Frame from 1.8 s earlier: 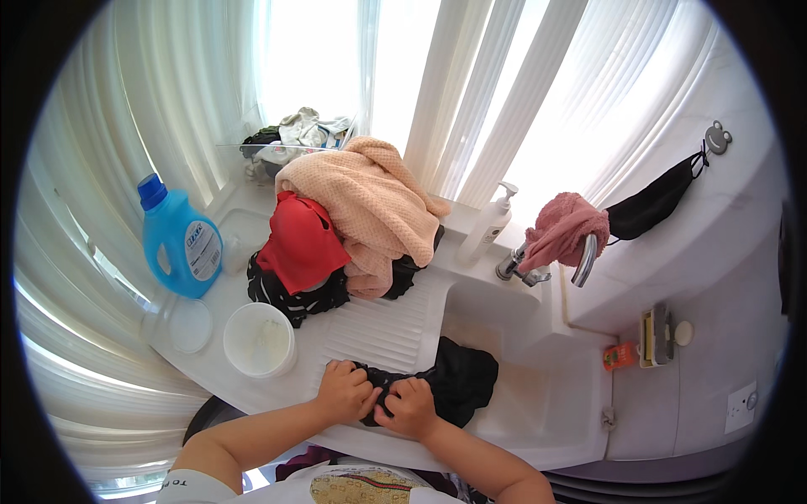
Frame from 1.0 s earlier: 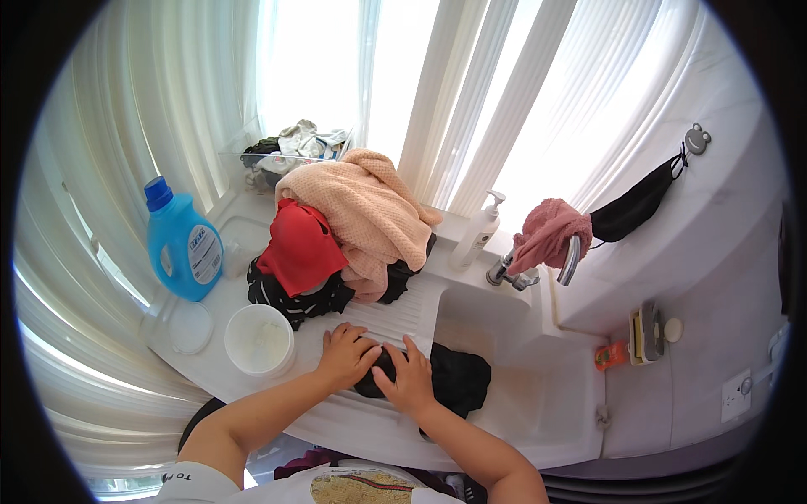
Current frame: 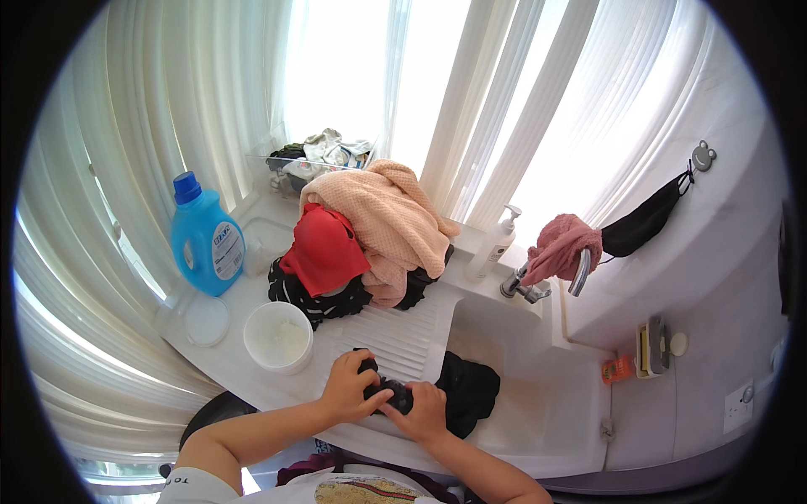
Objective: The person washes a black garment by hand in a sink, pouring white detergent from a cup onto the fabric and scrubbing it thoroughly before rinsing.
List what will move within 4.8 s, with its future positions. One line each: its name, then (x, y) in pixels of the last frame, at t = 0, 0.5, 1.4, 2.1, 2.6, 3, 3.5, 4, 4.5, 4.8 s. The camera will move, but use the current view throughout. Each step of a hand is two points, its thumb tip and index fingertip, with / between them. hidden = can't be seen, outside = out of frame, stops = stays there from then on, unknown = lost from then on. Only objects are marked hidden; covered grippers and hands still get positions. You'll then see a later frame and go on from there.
black garment: (454, 389) (457, 394) (453, 383) (454, 383) (453, 382) (454, 389) (454, 388) (457, 386) (461, 389) (472, 391)
left hand: (387, 389)/(374, 379) (392, 390)/(375, 384) (380, 355)/(378, 350) (380, 360)/(374, 358) (387, 361)/(377, 357) (382, 383)/(373, 380) (382, 374)/(372, 374) (388, 386)/(378, 383) (393, 375)/(380, 371) (423, 344)/(416, 344)
right hand: (379, 401)/(400, 380) (382, 407)/(393, 386) (391, 372)/(394, 368) (385, 371)/(390, 358) (384, 366)/(392, 355) (381, 400)/(392, 388) (386, 393)/(390, 376) (387, 399)/(392, 381) (386, 394)/(394, 368) (405, 389)/(428, 339)

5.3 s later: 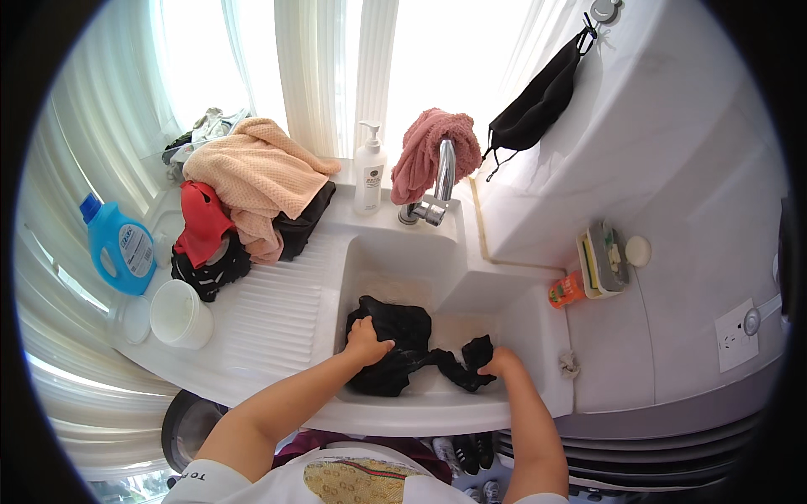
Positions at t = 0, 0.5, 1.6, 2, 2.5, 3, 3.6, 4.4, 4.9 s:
black garment: (401, 346) (411, 346) (271, 325) (272, 324) (258, 316) (244, 331) (244, 331) (244, 331) (249, 328)
white plastic detergent cup: (180, 315) (180, 315) (180, 315) (180, 315) (180, 315) (180, 313) (198, 299) (160, 305) (160, 300)
left hand: (391, 344)/(369, 319) (401, 365)/(395, 339) (265, 298)/(259, 289) (250, 309)/(250, 277) (241, 321)/(241, 312) (195, 337)/(212, 350) (204, 318)/(190, 318) (148, 316)/(149, 323) (183, 337)/(176, 337)
right hand: (477, 363)/(486, 350) (423, 329)/(424, 319) (311, 316)/(320, 289) (359, 289)/(381, 292) (339, 363)/(343, 340) (240, 317)/(241, 308) (223, 319)/(221, 313) (290, 292)/(286, 286) (322, 337)/(311, 311)

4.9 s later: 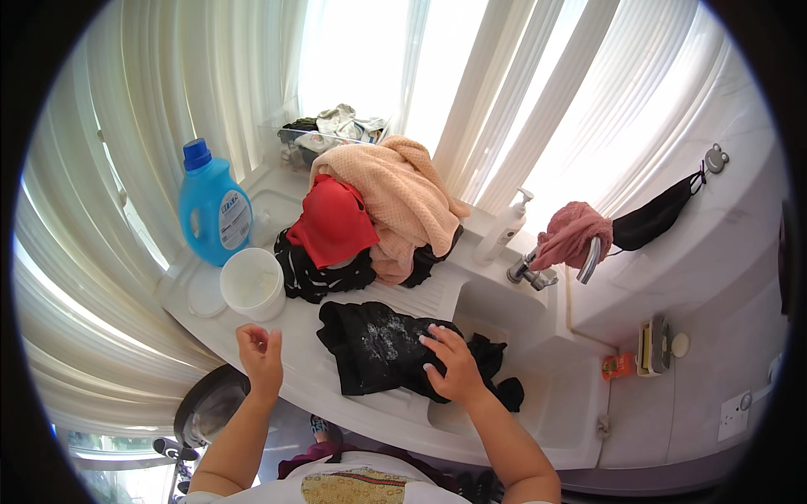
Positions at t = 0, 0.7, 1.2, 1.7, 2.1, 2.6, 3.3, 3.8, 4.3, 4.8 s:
black garment: (397, 350) (414, 322) (395, 336) (396, 321) (401, 315) (409, 314) (409, 339) (431, 354) (419, 329) (406, 299)
left hand: (276, 331)/(263, 327) (373, 345)/(382, 330) (387, 339)/(372, 304) (380, 337)/(370, 324) (397, 324)/(385, 303) (399, 319)/(397, 297) (375, 361)/(371, 337) (412, 375)/(417, 335) (385, 302)/(373, 294) (374, 326)/(371, 311)
right hand: (429, 366)/(427, 340) (427, 323)/(435, 316) (396, 377)/(403, 337) (396, 347)/(399, 330) (391, 334)/(415, 299) (401, 334)/(421, 310) (424, 390)/(449, 342) (465, 352)/(471, 355) (464, 332)/(491, 312) (423, 340)/(446, 323)

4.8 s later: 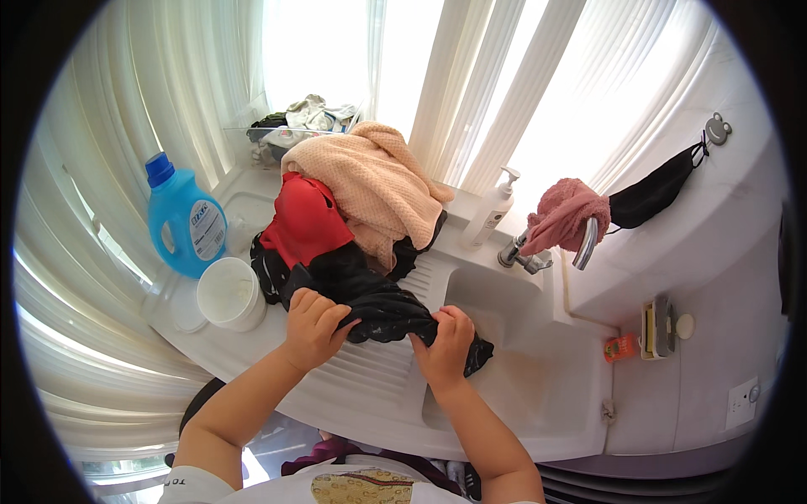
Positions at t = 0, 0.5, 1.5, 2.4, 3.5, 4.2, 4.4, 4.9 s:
black garment: (378, 305) (362, 338) (373, 355) (396, 334) (368, 350) (392, 334) (390, 332) (386, 354)
left hand: (355, 329)/(349, 315) (369, 382)/(366, 345) (373, 386)/(359, 363) (367, 345)/(352, 323) (371, 373)/(358, 359) (383, 287)/(373, 289) (369, 292)/(368, 284) (379, 382)/(367, 347)
right hand: (411, 338)/(433, 319) (365, 387)/(374, 348) (381, 399)/(389, 364) (434, 369)/(445, 339) (368, 379)/(381, 362) (392, 282)/(407, 282) (401, 296)/(416, 292) (372, 398)/(381, 351)

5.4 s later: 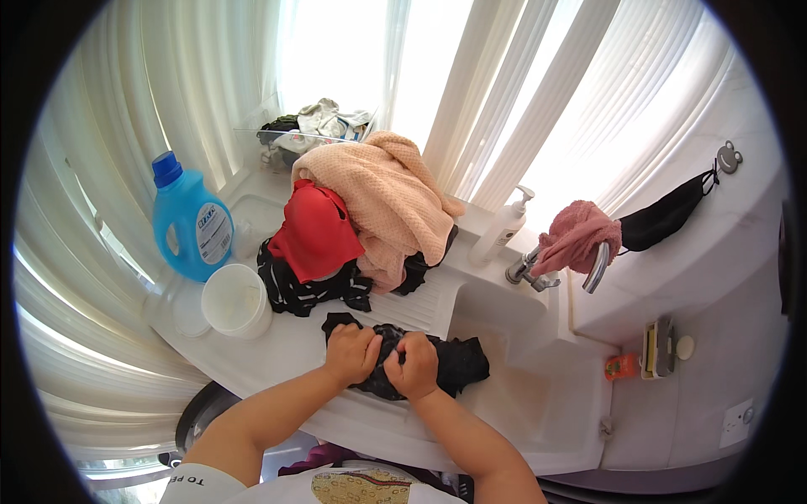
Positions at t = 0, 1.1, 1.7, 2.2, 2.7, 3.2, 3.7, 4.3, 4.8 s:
black garment: (387, 355) (394, 344) (395, 348) (387, 334) (388, 336) (383, 337) (383, 336) (382, 349) (385, 344)
left hand: (381, 346)/(372, 344) (394, 314)/(381, 313) (388, 302)/(374, 283) (386, 293)/(378, 282) (379, 294)/(370, 291) (393, 294)/(384, 287) (385, 289)/(377, 287) (396, 334)/(378, 320) (388, 313)/(383, 310)
right hand: (386, 362)/(397, 346) (400, 306)/(412, 310) (395, 305)/(413, 288) (382, 322)/(395, 295) (386, 309)/(413, 282) (379, 323)/(396, 296) (379, 315)/(400, 287) (366, 368)/(379, 324) (374, 356)/(390, 317)

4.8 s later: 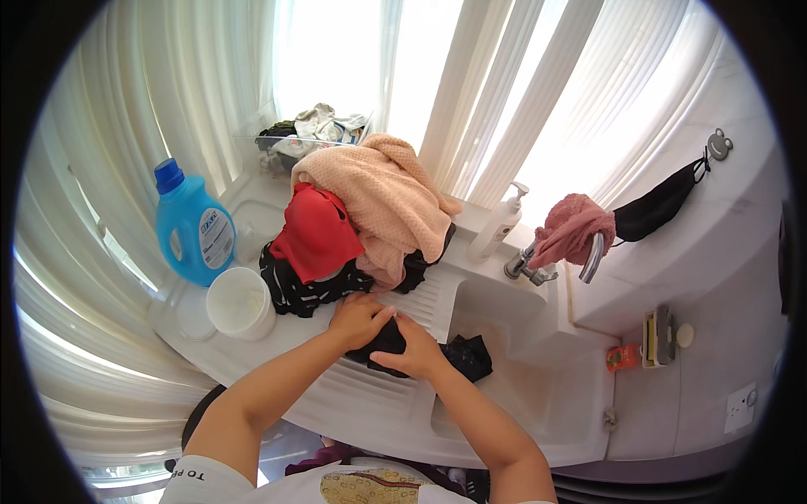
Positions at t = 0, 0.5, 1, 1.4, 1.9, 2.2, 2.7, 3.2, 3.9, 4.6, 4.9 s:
black garment: (388, 343) (384, 352) (389, 330) (386, 353) (388, 328) (391, 376) (388, 380) (410, 365) (545, 365) (454, 328) (379, 343)
left hand: (391, 313)/(385, 310) (386, 310)/(380, 298) (386, 300)/(378, 300) (395, 301)/(384, 301) (382, 305)/(375, 307) (388, 393)/(369, 387) (388, 393)/(374, 361) (388, 355)/(375, 323) (519, 399)/(523, 331) (419, 302)/(444, 274) (339, 296)/(357, 278)
right hand: (378, 354)/(392, 316) (385, 329)/(406, 303) (376, 333)/(391, 305) (397, 318)/(402, 305) (370, 343)/(396, 306) (374, 421)/(386, 381) (374, 415)/(390, 371) (426, 367)/(435, 326) (567, 374)/(570, 349) (493, 348)/(509, 319) (429, 385)/(431, 352)

